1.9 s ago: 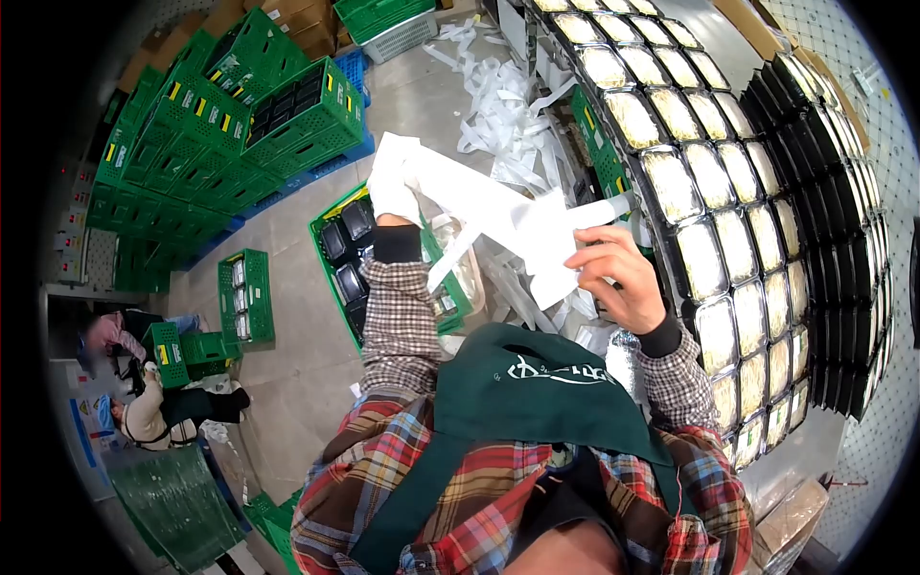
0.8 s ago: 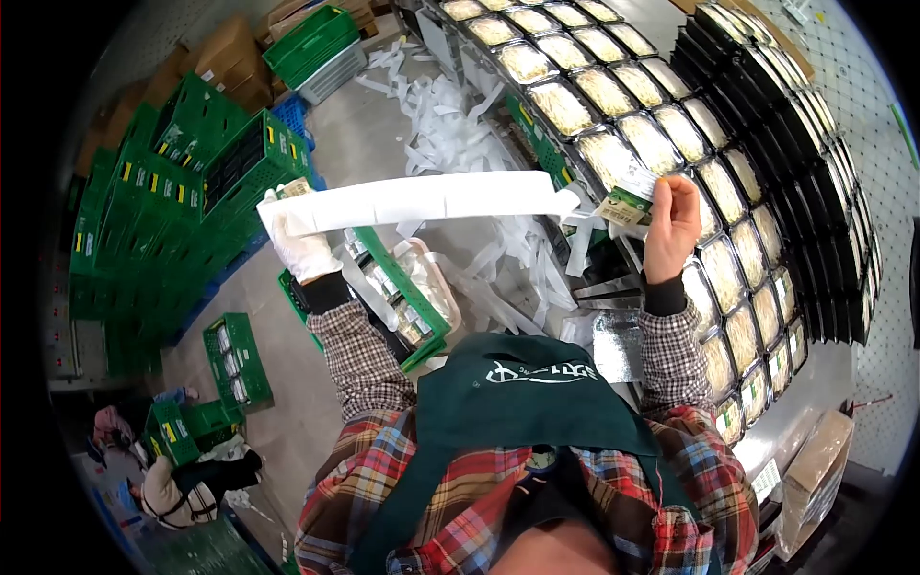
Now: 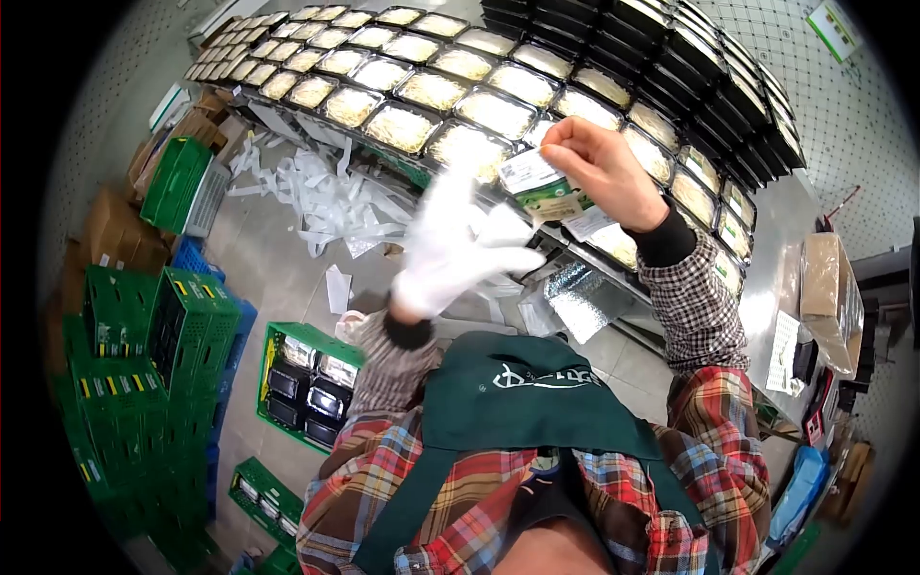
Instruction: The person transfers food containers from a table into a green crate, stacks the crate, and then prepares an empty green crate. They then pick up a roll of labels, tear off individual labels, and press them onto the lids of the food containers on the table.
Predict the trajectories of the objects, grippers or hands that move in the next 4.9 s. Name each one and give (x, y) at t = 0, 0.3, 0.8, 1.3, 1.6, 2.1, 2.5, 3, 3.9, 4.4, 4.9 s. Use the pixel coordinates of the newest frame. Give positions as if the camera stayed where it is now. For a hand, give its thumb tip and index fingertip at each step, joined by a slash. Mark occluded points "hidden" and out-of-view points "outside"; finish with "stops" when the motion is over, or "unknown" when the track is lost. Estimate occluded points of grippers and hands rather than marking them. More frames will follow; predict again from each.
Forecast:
long white strip of labels: (553, 201) (549, 177) (533, 217) (511, 194) (533, 211) (608, 220) (619, 229) (632, 236) (699, 242) (674, 250) (650, 236)
green and white label: hidden hidden (582, 204) (648, 254) (694, 287) (662, 269) stops
green and white label: hidden hidden hidden hidden hidden hidden hidden (644, 226) (710, 238) (685, 257) (679, 225)
left hand: (526, 235)/(507, 187) (565, 215)/(576, 216) (542, 205)/(548, 229) (512, 211)/(524, 226) (545, 222)/(550, 233) (618, 235)/(621, 249) (633, 243)/(634, 261) (644, 250)/(641, 269) (670, 236)/(660, 219) (675, 247)/(683, 219) (677, 222)/(680, 199)
right hand: (551, 153)/(550, 154) (582, 192)/(618, 128) (601, 219)/(606, 190) (658, 263)/(657, 265) (697, 289)/(694, 292) (666, 272)/(667, 285) (667, 290)/(681, 298) (666, 246)/(670, 233) (706, 242)/(708, 238) (690, 257)/(710, 244) (687, 222)/(687, 229)

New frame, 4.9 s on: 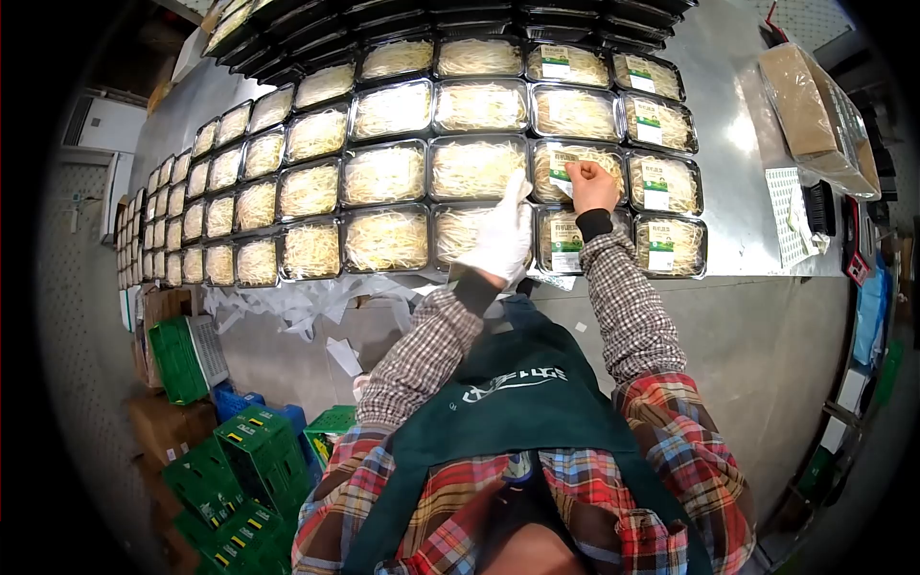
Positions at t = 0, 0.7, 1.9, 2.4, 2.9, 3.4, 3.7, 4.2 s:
long white strip of labels: (496, 256) (468, 237) (384, 301) (362, 374) (342, 333) (338, 385) (311, 353) (321, 381)
left hand: (528, 208)/(519, 172) (545, 212)/(562, 188) (297, 342)/(307, 326) (262, 383)/(265, 358) (307, 374)/(328, 369) (301, 380)/(310, 358) (304, 372)/(320, 358) (285, 378)/(296, 353)
right hand: (568, 165)/(575, 170) (568, 178)/(574, 144) (394, 302)/(385, 286) (486, 365)/(492, 363) (348, 336)/(336, 330) (318, 339)/(339, 344) (274, 328)/(277, 329) (316, 409)/(303, 379)

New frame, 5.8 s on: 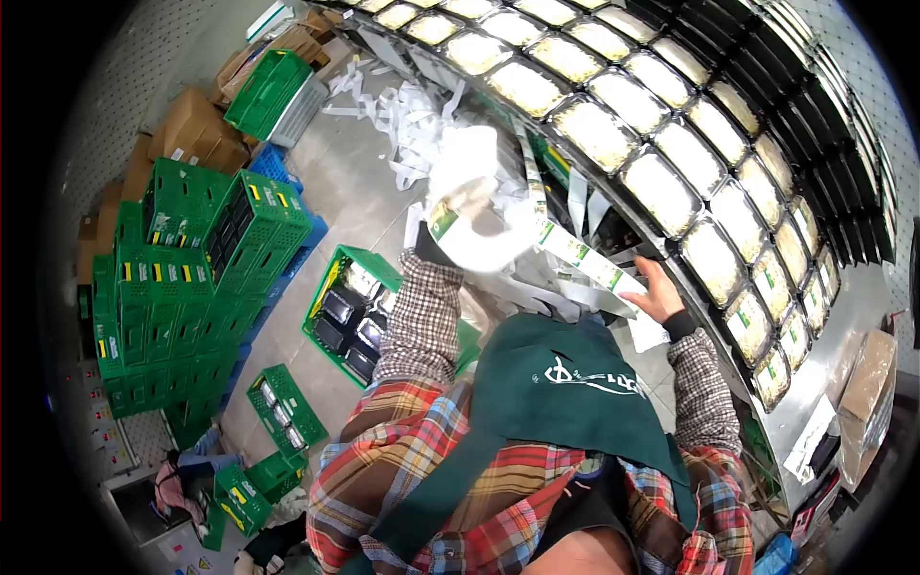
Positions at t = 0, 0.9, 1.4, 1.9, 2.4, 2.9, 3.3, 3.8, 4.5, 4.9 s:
long white strip of labels: (503, 223) (696, 244) (710, 263) (751, 257) (822, 251) (808, 255) (779, 230) (790, 230) (753, 179) (770, 194)
green and white label: hidden hidden hidden hidden (821, 237) (830, 246) (787, 242) stops
green and white label: hidden hidden hidden hidden hidden hidden (749, 223) (764, 230) (769, 155) (770, 153)
green and white label: hidden hidden hidden hidden hidden hidden hidden hidden (780, 166) (805, 173)
left hand: (487, 209)/(496, 190) (676, 225)/(695, 187) (714, 272)/(718, 273) (762, 241)/(767, 225) (798, 241)/(799, 189) (808, 264)/(810, 241) (785, 224)/(782, 217) (798, 217)/(793, 212) (756, 200)/(752, 203) (775, 193)/(768, 188)
right hand: (622, 291)/(634, 260) (710, 223)/(684, 216) (747, 250)/(777, 222) (769, 250)/(772, 245) (842, 240)/(846, 241) (852, 249)/(852, 250) (795, 239)/(810, 236) (812, 211)/(809, 206) (779, 157)/(775, 148) (795, 185)/(798, 178)

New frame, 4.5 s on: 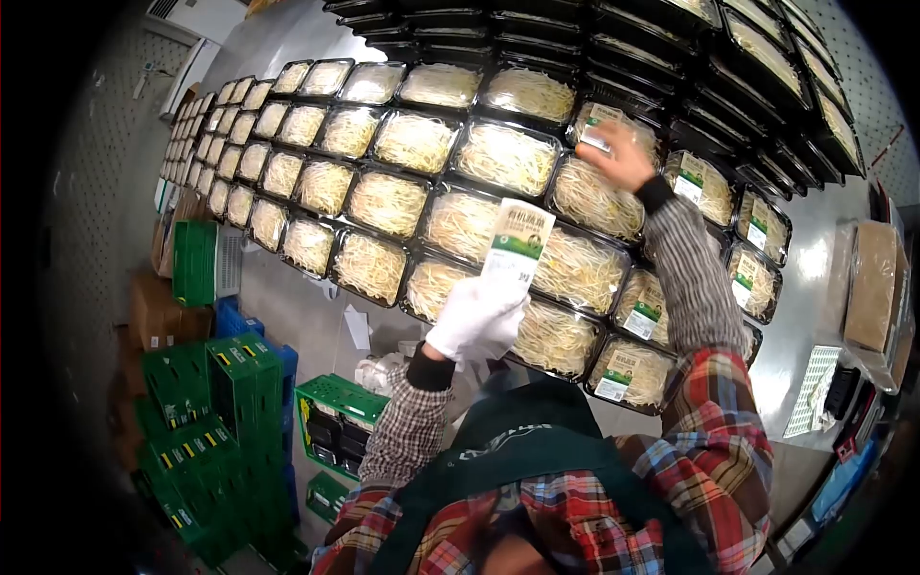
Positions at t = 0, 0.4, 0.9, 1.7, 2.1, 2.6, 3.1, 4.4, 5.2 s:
long white strip of labels: (512, 259) (508, 306) (406, 300) (391, 436) (411, 409) (419, 429) (403, 383) (287, 344) (343, 337)
green and white label: (517, 244) (523, 272) (582, 190) stops
green and white label: hidden hidden hidden (402, 425) (552, 259) stops
green and white label: hidden hidden hidden hidden (430, 390) (440, 411) (523, 334) stops
green and white label: hidden hidden hidden hidden hidden hidden (428, 353) (432, 294) hidden
green and white label: hidden hidden hidden hidden hidden hidden hidden (288, 323) (361, 321)
left hand: (518, 297)/(523, 293) (530, 286)/(527, 274) (408, 327)/(415, 320) (396, 419)/(397, 416) (400, 421)/(409, 414) (431, 417)/(430, 404) (396, 405)/(406, 395) (291, 365)/(300, 365) (362, 338)/(361, 322)
right hand: (582, 158)/(583, 136) (554, 264)/(553, 252) (565, 212)/(597, 176) (404, 438)/(400, 431) (543, 261)/(575, 240) (434, 438)/(427, 434) (523, 333)/(551, 317) (411, 308)/(424, 300) (348, 321)/(335, 320)

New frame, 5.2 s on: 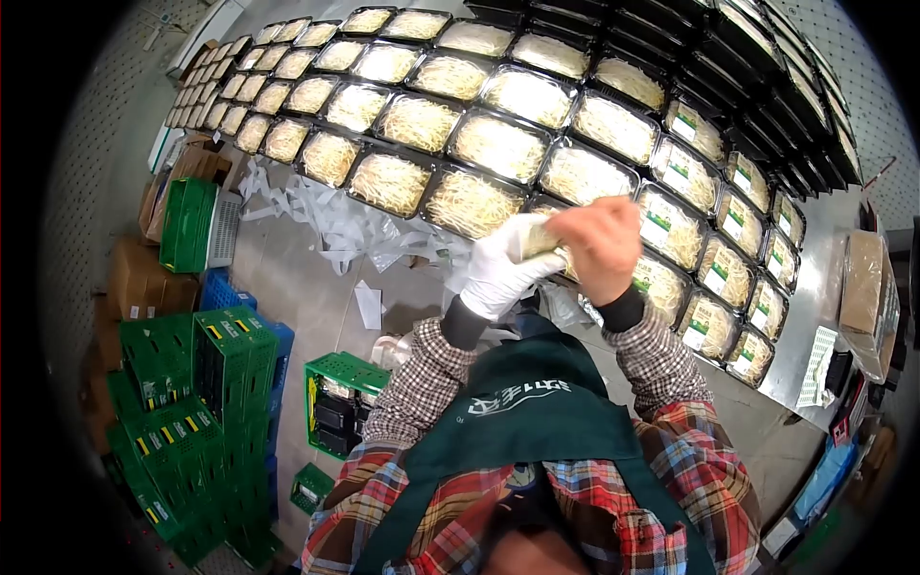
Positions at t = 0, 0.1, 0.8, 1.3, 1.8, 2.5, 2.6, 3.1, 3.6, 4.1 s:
long white strip of labels: (538, 244) (563, 244) (504, 156) (531, 192) (534, 163) (561, 164) (537, 157) (493, 147) (390, 245) (344, 241)
green and white label: (543, 234) (594, 191) (577, 171) stops
green and white label: hidden hidden hidden (532, 198) (602, 116) stops
green and white label: hidden hidden hidden hidden (543, 149) (630, 58) (618, 71) stops
green and white label: hidden hidden hidden hidden hidden (583, 133) (549, 142) (508, 136) (456, 184) (455, 201)
green and white label: hidden hidden hidden hidden hidden hidden hidden hidden (438, 235) (377, 213)
left hand: (547, 252)/(542, 236) (546, 264)/(546, 243) (498, 182)/(450, 130) (536, 167)/(538, 170) (540, 167)/(544, 165) (552, 169)/(550, 174) (524, 174)/(522, 179) (492, 150)/(479, 117) (379, 268)/(389, 258) (337, 243)/(351, 234)
right hand: (571, 218)/(569, 211) (613, 164)/(614, 159) (522, 196)/(522, 193) (549, 172)/(548, 156) (596, 123)/(623, 98) (636, 54)/(644, 57) (620, 66)/(640, 62) (512, 122)/(510, 110) (472, 160)/(473, 155) (361, 250)/(366, 222)

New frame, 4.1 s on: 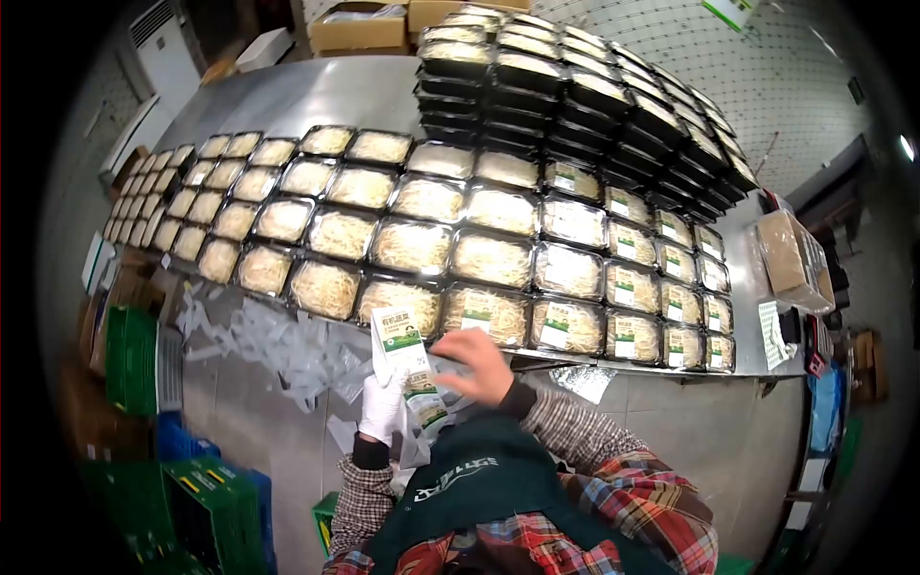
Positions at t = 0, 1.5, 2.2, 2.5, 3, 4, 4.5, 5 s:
long white strip of labels: (408, 367) (462, 247) (399, 234) (389, 244) (426, 248) (301, 280) (207, 369) (273, 316)
green and white label: (400, 338) (486, 259) stops
green and white label: hidden hidden (411, 270) (392, 246) (497, 145) (482, 166) stops
green and white label: hidden hidden hidden hidden (430, 238) (326, 273) (384, 302) (387, 306)
left hand: (406, 369)/(410, 359) (462, 264)/(459, 260) (404, 238)/(398, 236) (395, 240)/(374, 197) (413, 246)/(409, 248) (323, 277)/(309, 276) (188, 354)/(190, 349) (280, 302)/(279, 286)
right hand: (442, 370)/(444, 342) (491, 190)/(490, 185) (423, 243)/(425, 230) (407, 244)/(411, 216) (502, 136)/(499, 137) (319, 231)/(308, 223) (373, 295)/(386, 273) (288, 298)/(285, 291)

